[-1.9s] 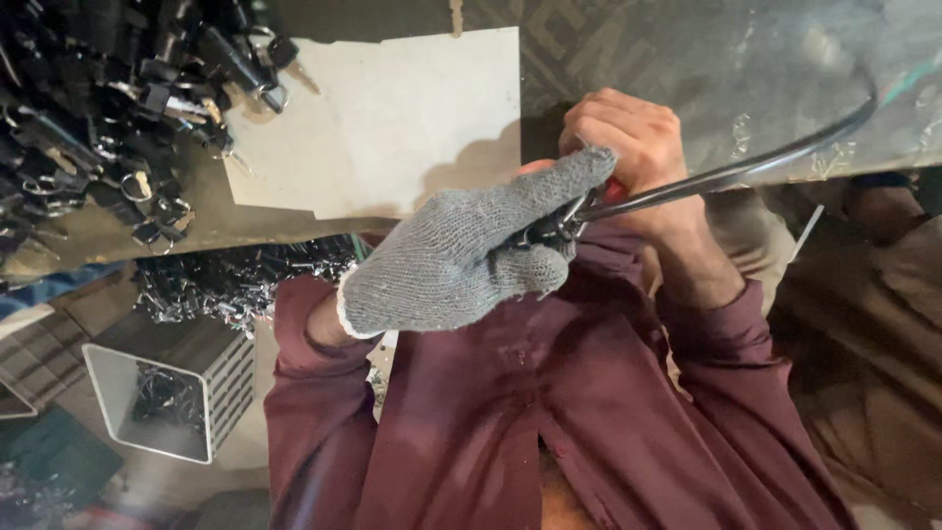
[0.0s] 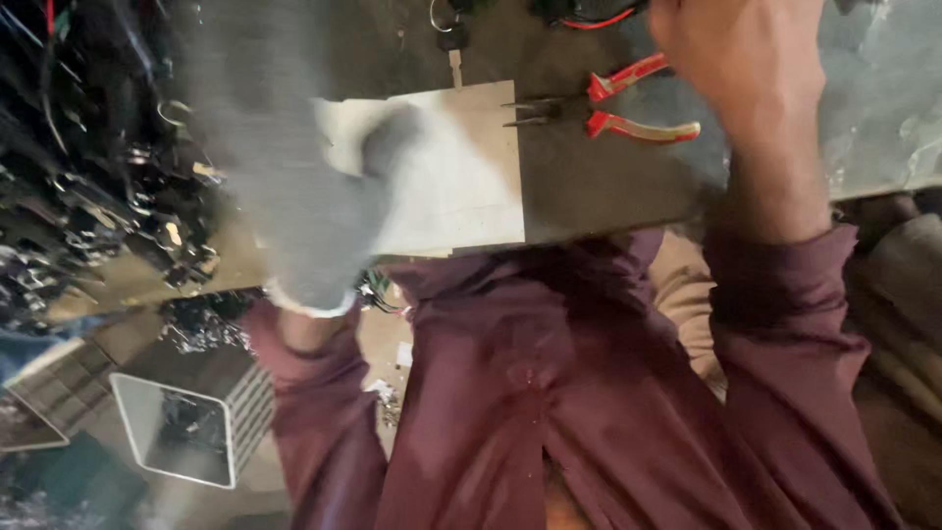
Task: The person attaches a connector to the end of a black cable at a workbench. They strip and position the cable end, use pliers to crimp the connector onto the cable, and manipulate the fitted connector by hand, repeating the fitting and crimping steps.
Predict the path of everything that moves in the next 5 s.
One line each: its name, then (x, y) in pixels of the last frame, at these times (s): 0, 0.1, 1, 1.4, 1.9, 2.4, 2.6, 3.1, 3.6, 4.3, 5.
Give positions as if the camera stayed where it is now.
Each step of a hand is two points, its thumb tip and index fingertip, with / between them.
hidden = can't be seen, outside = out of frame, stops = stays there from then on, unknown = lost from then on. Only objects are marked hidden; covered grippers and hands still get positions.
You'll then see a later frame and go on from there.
red and yellow pliers: (601, 107) (601, 107) (601, 107) (601, 107) (601, 107) (601, 107) (601, 107) (601, 107) (601, 107) (601, 107) (626, 157)
black cable with connector: hidden hidden (485, 216) (559, 250) (713, 321) (437, 184) (384, 182) (422, 113) (405, 110) (555, 67) (675, 112)
lock barrel with keys: (452, 32) (463, 32) hidden hidden hidden (567, 165) (554, 175) (551, 199) (559, 181) (571, 156) (546, 193)
left hand: (394, 115)/(264, 32) (487, 150)/(418, 47) (411, 199)/(423, 177) (506, 264)/(514, 231) (589, 321)/(608, 293) (551, 193)/(543, 161) (548, 203)/(529, 168) (562, 216)/(547, 173) (563, 224)/(584, 162) (557, 175)/(569, 129) (556, 204)/(574, 160)

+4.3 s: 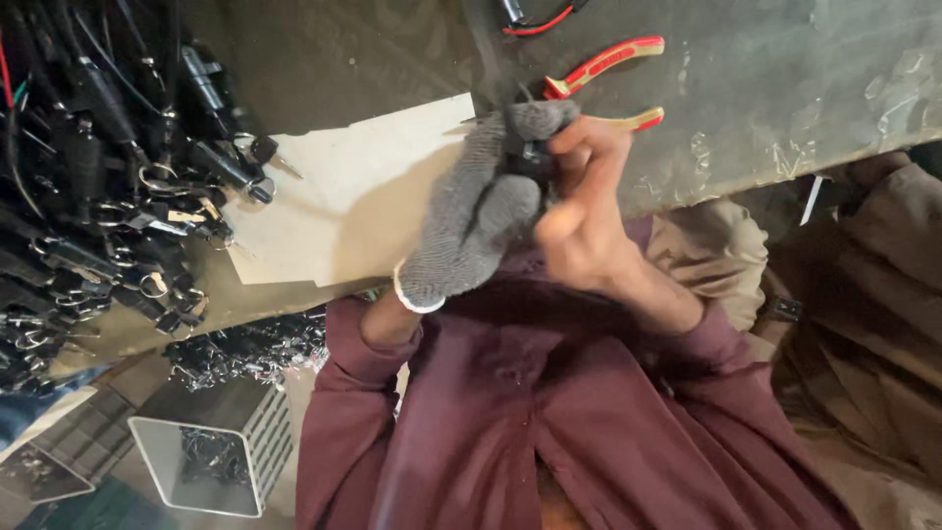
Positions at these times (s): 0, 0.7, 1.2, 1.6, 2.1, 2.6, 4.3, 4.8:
red and yellow pliers: (571, 88) (587, 154) (562, 166) (554, 180) (575, 198) (563, 214) (555, 122) (555, 122)
black cable with connector: (497, 81) (617, 111) (584, 118) (597, 121) (595, 121) (596, 131) hidden hidden
lock barrel with keys: (530, 162) (507, 201) (498, 220) (504, 226) hidden hidden hidden hidden
left hand: (515, 183)/(523, 137) (515, 213)/(530, 167) (524, 247)/(501, 151) (543, 245)/(493, 155) (517, 218)/(492, 171) (520, 228)/(492, 157) unknown
right hand: (529, 227)/(554, 127) (556, 163)/(572, 131) (528, 172)/(548, 136) (534, 184)/(537, 150) (545, 184)/(563, 161) (536, 197)/(556, 175) unknown

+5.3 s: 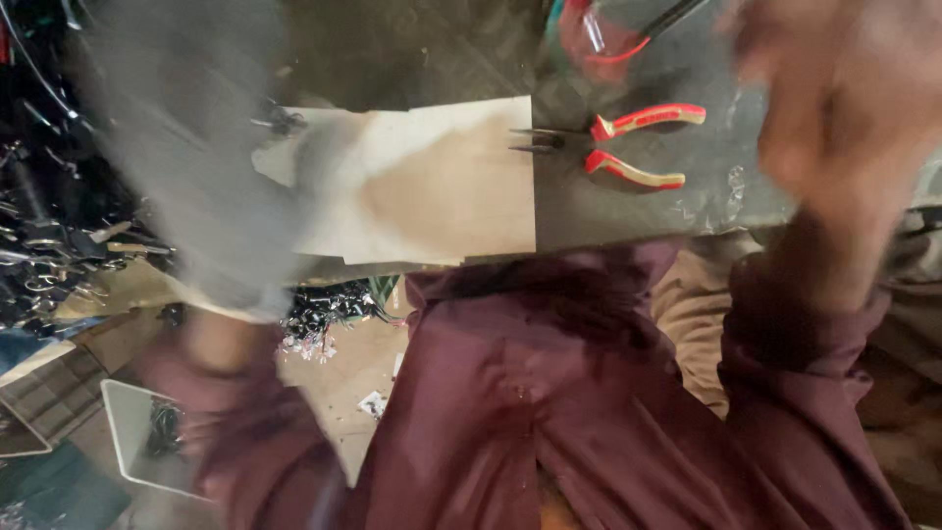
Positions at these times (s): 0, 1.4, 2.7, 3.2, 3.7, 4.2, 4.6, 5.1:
black cable with connector: hidden (464, 226) (402, 164) (383, 230) (381, 160) (393, 127) (381, 290) (499, 72)
left hand: (354, 134)/(312, 74) (457, 194)/(484, 183) (547, 185)/(537, 151) (567, 220)/(539, 186) (569, 202)/(541, 157) (575, 210)/(588, 170) (578, 268)/(593, 227) (540, 175)/(547, 137)
right hand: (764, 70)/(784, 54) (540, 264)/(574, 270) (560, 209)/(570, 154) (586, 198)/(581, 157) (580, 203)/(578, 155) (582, 188)/(564, 170) (579, 269)/(527, 237) (529, 249)/(567, 149)

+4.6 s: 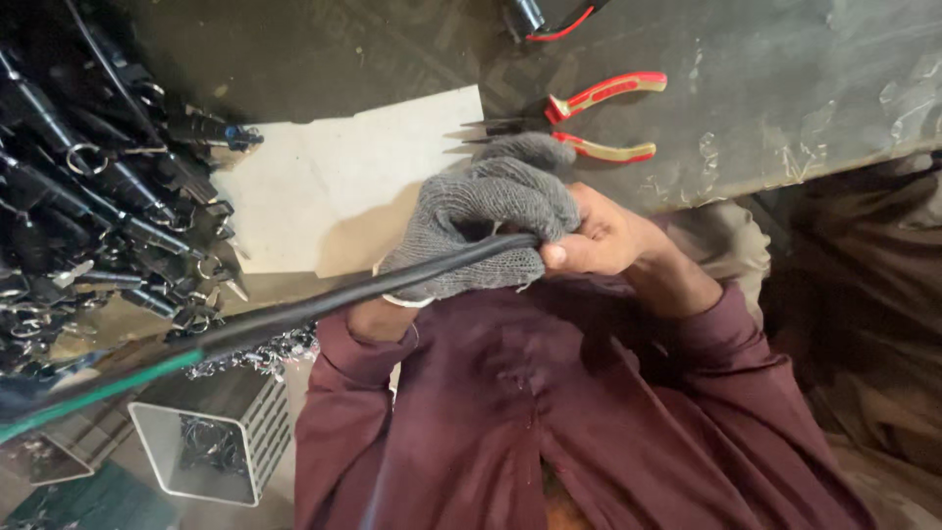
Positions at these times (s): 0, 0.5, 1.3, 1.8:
red and yellow pliers: (565, 124) (565, 124) (591, 159) (566, 161)
black cable with connector: (346, 297) (433, 62) (592, 100) (586, 97)
left hand: (540, 256)/(550, 212) (485, 165)/(494, 124) (524, 205)/(522, 148) (532, 256)/(502, 158)
right hand: (548, 254)/(497, 226) (492, 240)/(521, 132) (551, 151)/(569, 126) (538, 152)/(553, 131)

